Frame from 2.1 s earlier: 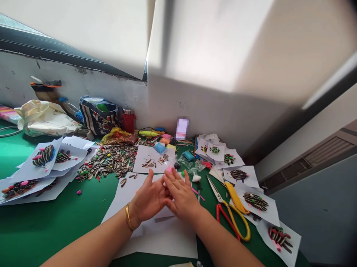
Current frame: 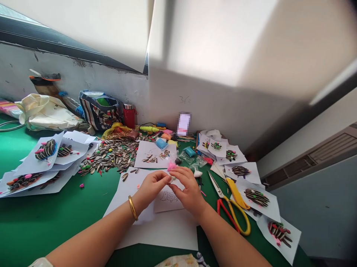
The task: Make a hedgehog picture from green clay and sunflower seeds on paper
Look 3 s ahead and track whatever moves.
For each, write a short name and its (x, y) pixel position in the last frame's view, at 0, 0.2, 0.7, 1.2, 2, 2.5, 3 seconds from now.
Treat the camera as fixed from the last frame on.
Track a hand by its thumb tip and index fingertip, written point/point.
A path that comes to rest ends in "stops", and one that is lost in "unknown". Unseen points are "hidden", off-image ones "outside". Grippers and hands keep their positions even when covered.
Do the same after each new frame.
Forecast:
right hand: (172, 183)/(169, 174) (172, 183)/(169, 177) (171, 185)/(168, 181) (172, 183)/(169, 181) (172, 184)/(170, 179) (173, 182)/(172, 178) (172, 182)/(172, 182)

